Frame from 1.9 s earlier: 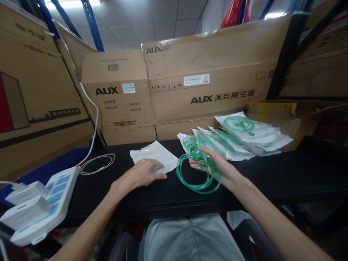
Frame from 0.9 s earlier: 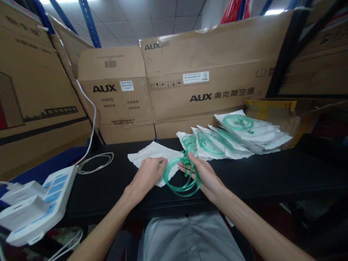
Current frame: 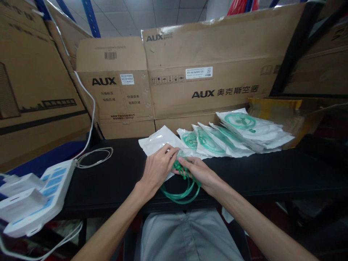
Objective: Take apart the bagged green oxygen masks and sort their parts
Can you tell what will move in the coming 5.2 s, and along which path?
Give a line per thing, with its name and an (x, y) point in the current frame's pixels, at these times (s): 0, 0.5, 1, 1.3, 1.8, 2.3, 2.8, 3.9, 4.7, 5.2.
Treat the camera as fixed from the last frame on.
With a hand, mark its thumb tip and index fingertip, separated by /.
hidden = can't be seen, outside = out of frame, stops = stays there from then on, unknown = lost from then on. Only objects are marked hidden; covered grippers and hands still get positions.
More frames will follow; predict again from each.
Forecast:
white and clear plastic pouch: (163, 146) (169, 147) (167, 146) (167, 147) (165, 147) (164, 147) (167, 147) (175, 154) (169, 160) (160, 163)
green oxygen mask with coiled tubing: (180, 181) (178, 182) (177, 180) (178, 182) (178, 180) (182, 174) (181, 170) (179, 159) (169, 159) (161, 161)
left hand: (177, 155)/(179, 152) (180, 160)/(184, 159) (185, 170)/(187, 157) (183, 171)/(186, 155) (183, 169)/(184, 155) (184, 160)/(182, 155) (187, 160)/(189, 159) (173, 168)/(176, 163) (186, 172)/(188, 177) (184, 172)/(190, 165)
right hand: (175, 158)/(174, 160) (178, 161)/(177, 158) (185, 162)/(180, 159) (184, 161)/(181, 160) (186, 162)/(184, 161) (191, 166)/(187, 171) (186, 165)/(186, 169) (182, 164)/(187, 156) (174, 167)/(178, 158) (172, 167)/(173, 165)

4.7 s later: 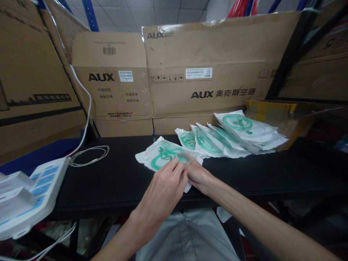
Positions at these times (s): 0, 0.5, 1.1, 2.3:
white and clear plastic pouch: (169, 159) (159, 162) (174, 143) (220, 135)
green oxygen mask with coiled tubing: (169, 158) (160, 161) (173, 139) (219, 134)
left hand: (186, 172)/(187, 177) (183, 172)/(190, 165) (170, 162)/(166, 157) (211, 125)/(205, 130)
right hand: (173, 166)/(177, 157) (171, 166)/(173, 164) (174, 147)/(180, 145) (238, 160)/(229, 162)

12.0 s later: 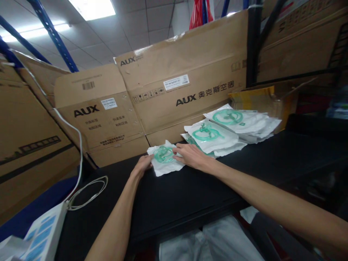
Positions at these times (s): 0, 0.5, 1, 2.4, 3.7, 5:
white and clear plastic pouch: (166, 158) (160, 151) (160, 142) (157, 158) (167, 150) (165, 153)
coiled green tubing: (164, 154) (159, 147) (160, 141) (180, 150) (173, 155) (169, 193)
clear oxygen mask with green strap: (164, 154) (159, 148) (157, 142) (173, 156) (164, 167) (163, 190)
left hand: (155, 154)/(155, 155) (146, 150)/(149, 151) (150, 152)/(149, 149) (164, 156)/(163, 155) (158, 144)/(157, 142) (171, 192)/(172, 188)
right hand: (174, 158)/(173, 154) (175, 155)/(180, 158) (172, 147)/(178, 156) (180, 141)/(185, 143) (174, 141)/(180, 146) (172, 190)/(172, 191)

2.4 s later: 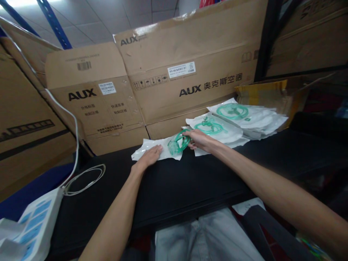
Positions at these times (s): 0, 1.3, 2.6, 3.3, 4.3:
white and clear plastic pouch: (157, 149) (167, 141) (166, 144) stops
coiled green tubing: (181, 141) (175, 146) (170, 184) (172, 186) (172, 174)
clear oxygen mask with green strap: (175, 147) (166, 158) (164, 180) (167, 179) hidden
left hand: (163, 148)/(162, 147) (159, 134)/(158, 132) (171, 182)/(172, 179) (167, 182)/(171, 174) unknown
right hand: (182, 133)/(187, 135) (177, 131)/(183, 137) (172, 180)/(172, 182) (174, 176)/(180, 183) (176, 173)/(175, 172)

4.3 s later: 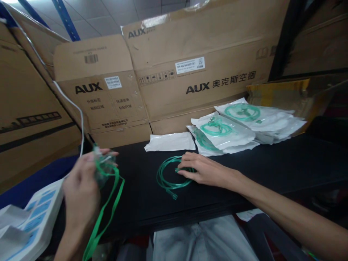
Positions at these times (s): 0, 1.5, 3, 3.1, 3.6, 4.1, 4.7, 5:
coiled green tubing: (175, 174) (182, 180) (182, 192) (179, 176) (133, 150) (132, 151) (121, 154) (121, 154)
clear oxygen mask with green strap: hidden (137, 173) (137, 173) (137, 173) (137, 173) (137, 173) (140, 174) (152, 155)
right hand: (179, 174)/(177, 172) (193, 192)/(184, 191) (215, 190)/(206, 185) (217, 181)/(208, 181) (173, 168)/(170, 167) (170, 157)/(170, 155) (157, 165)/(154, 164) (154, 161)/(153, 157)

